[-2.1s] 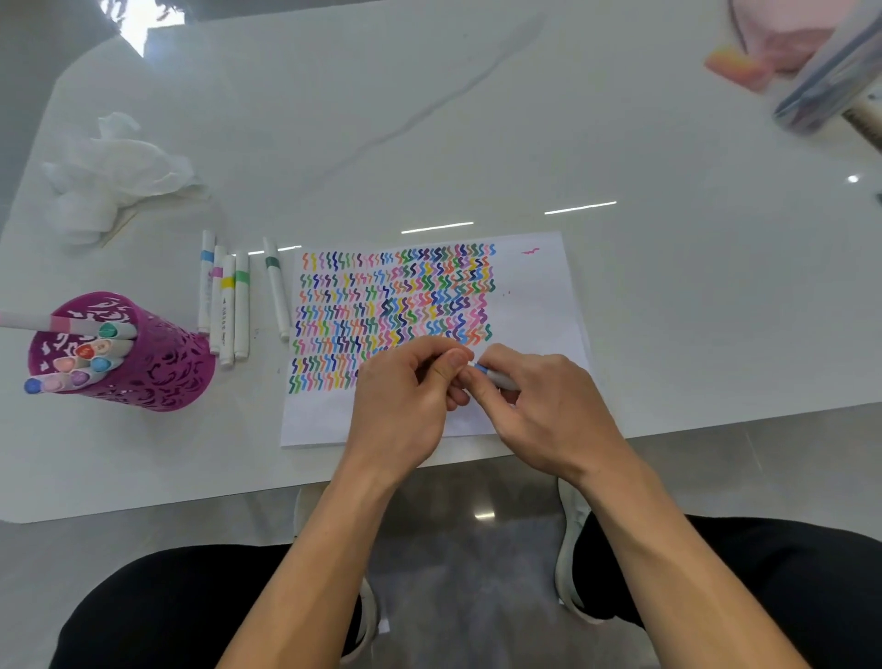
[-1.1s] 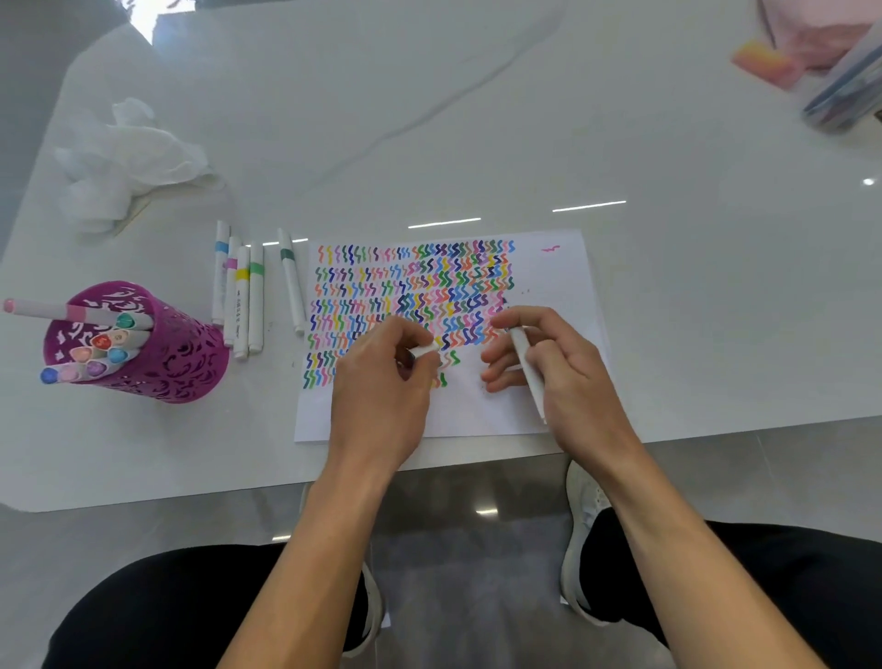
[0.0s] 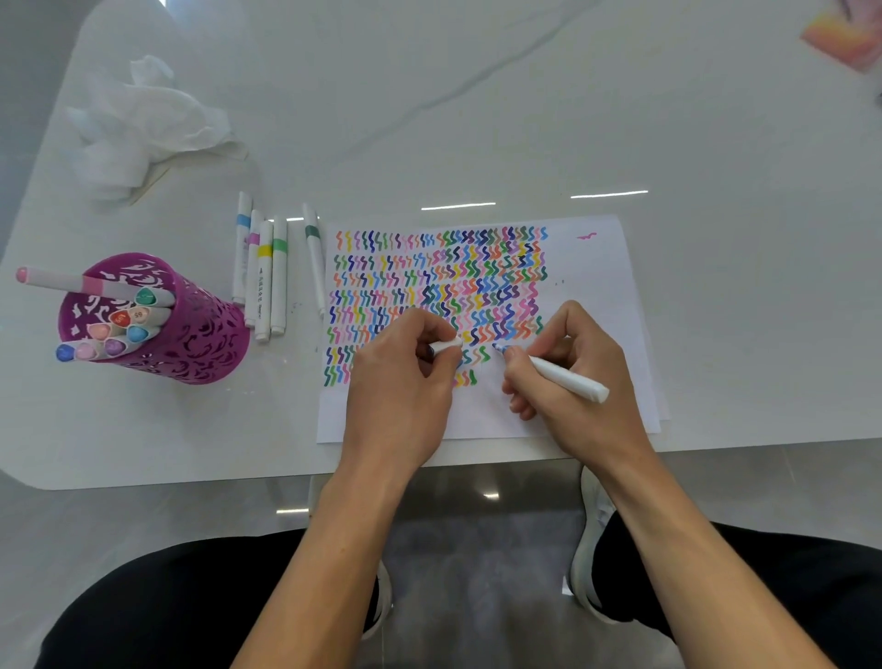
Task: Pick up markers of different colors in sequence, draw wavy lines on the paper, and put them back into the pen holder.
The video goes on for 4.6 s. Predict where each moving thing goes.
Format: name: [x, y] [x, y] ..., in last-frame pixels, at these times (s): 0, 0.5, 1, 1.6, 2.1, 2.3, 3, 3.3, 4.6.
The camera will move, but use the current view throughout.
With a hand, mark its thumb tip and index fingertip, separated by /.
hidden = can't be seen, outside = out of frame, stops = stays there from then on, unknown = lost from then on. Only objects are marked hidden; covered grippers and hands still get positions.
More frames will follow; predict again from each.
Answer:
white marker with dark blue band: [557, 374] [553, 380] [566, 376] [587, 321] [567, 327] [553, 328] [556, 328] [557, 333] [86, 292]
left hand: [460, 341]/[454, 332] [459, 341]/[455, 333] [457, 340]/[455, 331] [459, 336]/[468, 316] [475, 333]/[494, 322] [473, 332]/[500, 328] [472, 340]/[497, 335] [474, 344]/[501, 337] [89, 288]/[32, 238]
right hand: [504, 347]/[535, 356] [500, 352]/[531, 364] [514, 348]/[543, 359] [573, 293]/[538, 301] [551, 298]/[538, 315] [542, 305]/[528, 321] [542, 307]/[520, 328] [538, 307]/[511, 326] [527, 306]/[525, 306]

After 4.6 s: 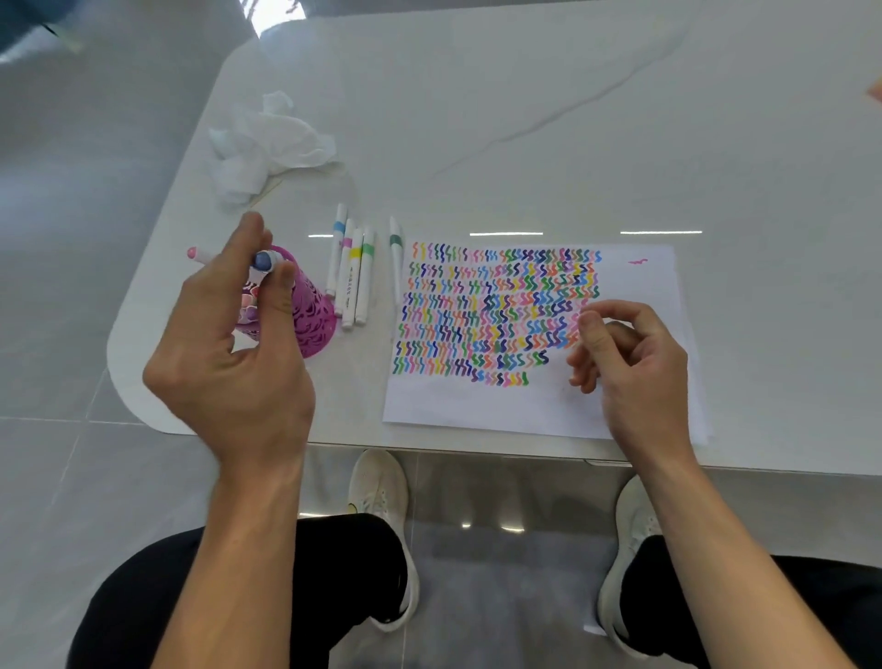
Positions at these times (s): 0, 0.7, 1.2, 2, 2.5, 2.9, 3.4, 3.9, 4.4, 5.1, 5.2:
white marker with dark blue band: [260, 265] [278, 267] [288, 269] stops
white marker with dark green band: [397, 259] [397, 259] [397, 259] [397, 259] [404, 282] [396, 285] [401, 289] [508, 279] [595, 329] [600, 369] [598, 373]
left hand: [269, 261]/[238, 222] [309, 289]/[276, 229] [394, 296]/[399, 259] [408, 309]/[404, 287] [403, 315]/[388, 305] [400, 314]/[388, 305] [403, 317]/[385, 310] [495, 327]/[495, 314] [576, 361]/[582, 368] [569, 343]/[573, 352] [566, 345]/[572, 354]
right hand: [587, 315]/[584, 316] [589, 314]/[584, 311] [598, 320]/[592, 317] [600, 331]/[596, 324] [629, 319]/[605, 328] [627, 321]/[600, 332] [621, 323]/[597, 334] [601, 326]/[583, 332] [579, 334]/[575, 341] [570, 362]/[567, 356] [570, 365]/[565, 361]

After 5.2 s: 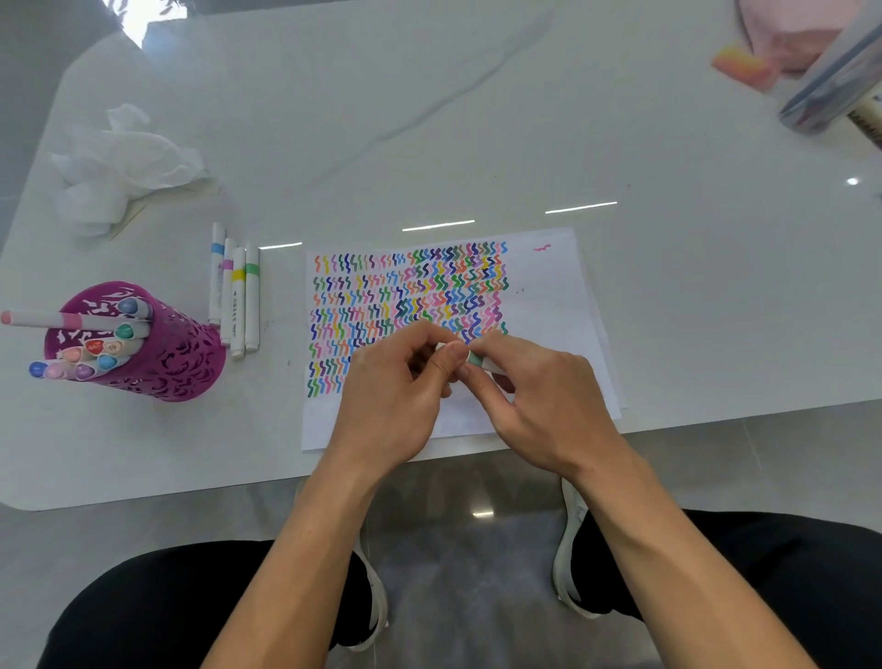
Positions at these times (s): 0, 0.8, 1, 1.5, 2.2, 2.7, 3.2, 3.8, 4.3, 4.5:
white marker with dark green band: [493, 366] [530, 352] [554, 338] [521, 329] [523, 366] [524, 369] [537, 362] [514, 331] [489, 337] [486, 339]
left hand: [457, 343]/[463, 351] [441, 333]/[443, 336] [444, 345]/[439, 340] [437, 355]/[433, 345] [430, 357]/[428, 347] [430, 356]/[427, 348] [427, 353]/[425, 344] [395, 340]/[422, 330] [410, 341]/[440, 343] [411, 338]/[436, 348]
right hand: [461, 363]/[462, 358] [513, 336]/[513, 327] [560, 313]/[531, 306] [490, 334]/[487, 333] [482, 346]/[505, 353] [481, 356]/[505, 362] [498, 344]/[514, 341] [489, 318]/[476, 318] [471, 332]/[473, 330] [472, 335]/[473, 337]

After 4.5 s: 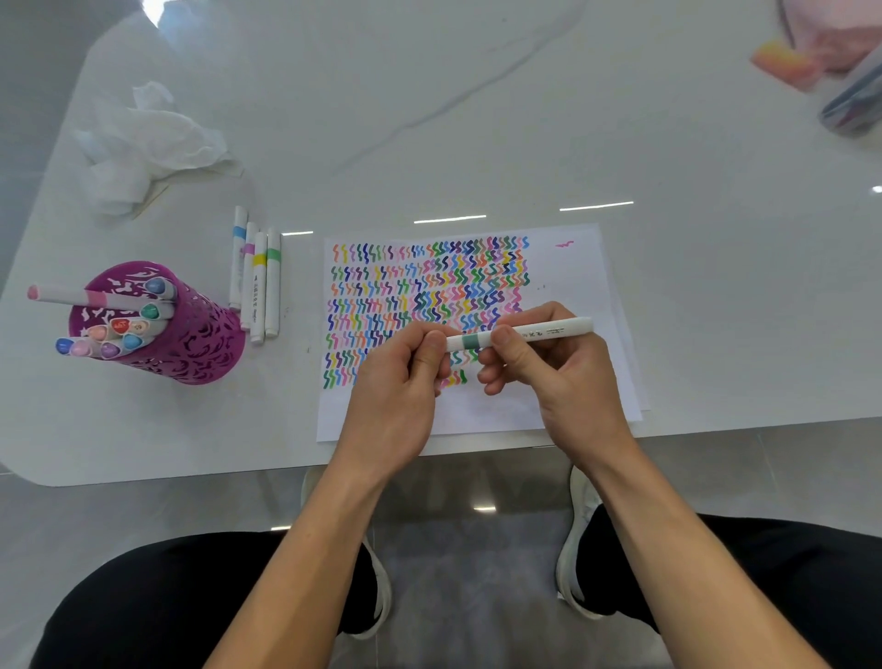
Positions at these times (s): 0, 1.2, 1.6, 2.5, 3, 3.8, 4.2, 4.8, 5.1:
white marker with dark green band: [513, 335] [164, 239] [96, 258] [143, 293] stops
white marker with light green band: [273, 283] [273, 283] [273, 283] [273, 283] [273, 283] [304, 310] [344, 281] [485, 334] [514, 356]
left hand: [434, 331]/[459, 342] [154, 246]/[119, 212] [92, 260]/[27, 204] [172, 286]/[129, 247] [307, 344]/[279, 297] [301, 344]/[279, 337] [342, 312]/[341, 310] [494, 377]/[484, 363] [471, 340]/[462, 302]
right hand: [499, 330]/[499, 332] [525, 317]/[517, 305] [515, 325]/[505, 315] [510, 324]/[497, 313] [514, 324]/[502, 313] [517, 328]/[507, 319] [516, 327]/[505, 317] [479, 336]/[491, 324] [498, 361]/[507, 356]

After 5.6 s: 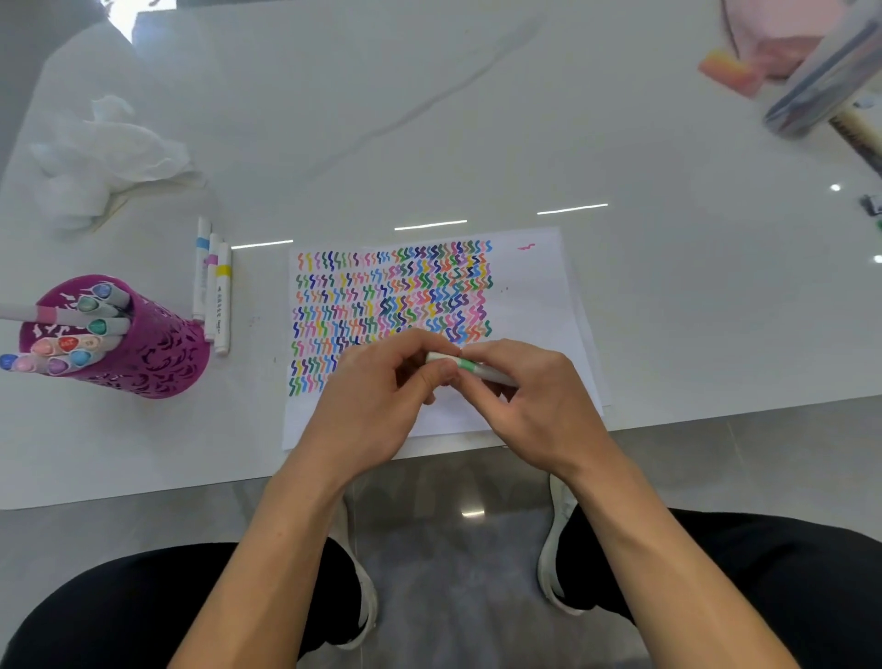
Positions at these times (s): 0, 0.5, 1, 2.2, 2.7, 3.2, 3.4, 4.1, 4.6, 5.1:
white marker with light green band: [485, 372] [489, 381] [513, 363] [513, 351] [513, 357] [517, 363] [513, 361] [513, 339] [499, 345] [494, 334]
left hand: [447, 359]/[458, 354] [436, 363]/[452, 360] [419, 338]/[429, 332] [424, 369]/[418, 342] [424, 367]/[418, 354] [422, 368]/[417, 353] [422, 367]/[416, 352] [395, 315]/[422, 336] [414, 324]/[440, 330] [425, 332]/[435, 350]
right hand: [451, 369]/[451, 362] [448, 372]/[483, 395] [475, 348]/[485, 349] [482, 345]/[487, 340] [477, 351]/[488, 356] [477, 360]/[489, 365] [477, 359]/[487, 363] [473, 335]/[475, 321] [465, 341]/[468, 335] [472, 338]/[465, 332]

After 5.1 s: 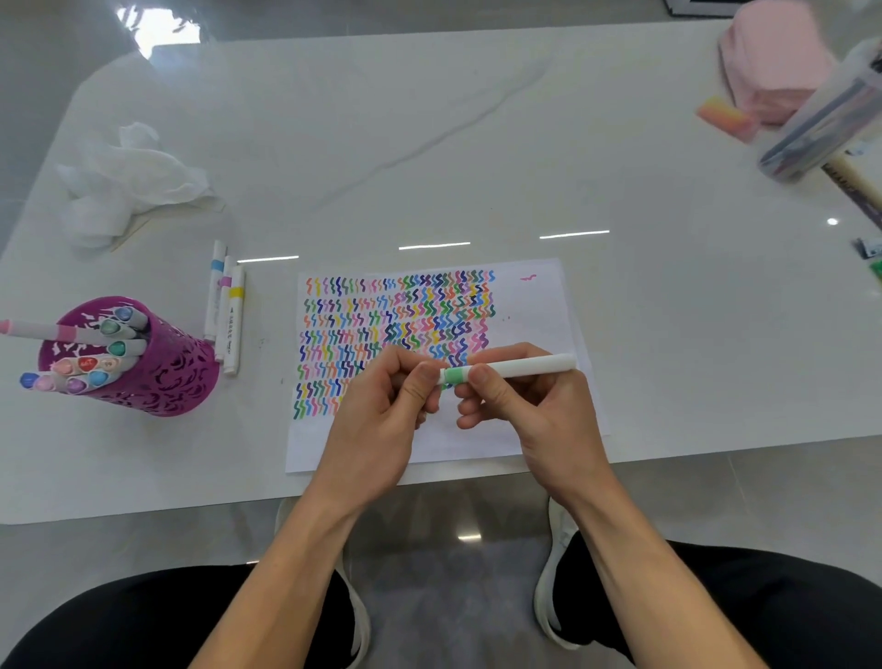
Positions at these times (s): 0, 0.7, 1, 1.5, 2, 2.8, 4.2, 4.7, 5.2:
white marker with light green band: [499, 370] [450, 347] [295, 319] [49, 310] [99, 327] [73, 351] stops
white marker with yellow band: [234, 320] [234, 320] [234, 320] [234, 320] [234, 320] hidden [255, 339] [298, 322] [466, 391]
left hand: [431, 362]/[440, 379] [409, 345]/[407, 342] [293, 312]/[274, 304] [1, 315]/outside [85, 330]/[93, 298] [206, 333]/[213, 299] [259, 381]/[239, 365] [298, 349]/[287, 339] [455, 407]/[457, 396]
right hand: [477, 370]/[470, 364] [473, 366]/[473, 339] [508, 337]/[497, 329] [494, 342]/[482, 341] [519, 331]/[485, 335] [530, 337]/[500, 342] [515, 347]/[489, 350] [492, 357]/[475, 356] [459, 373]/[455, 380]

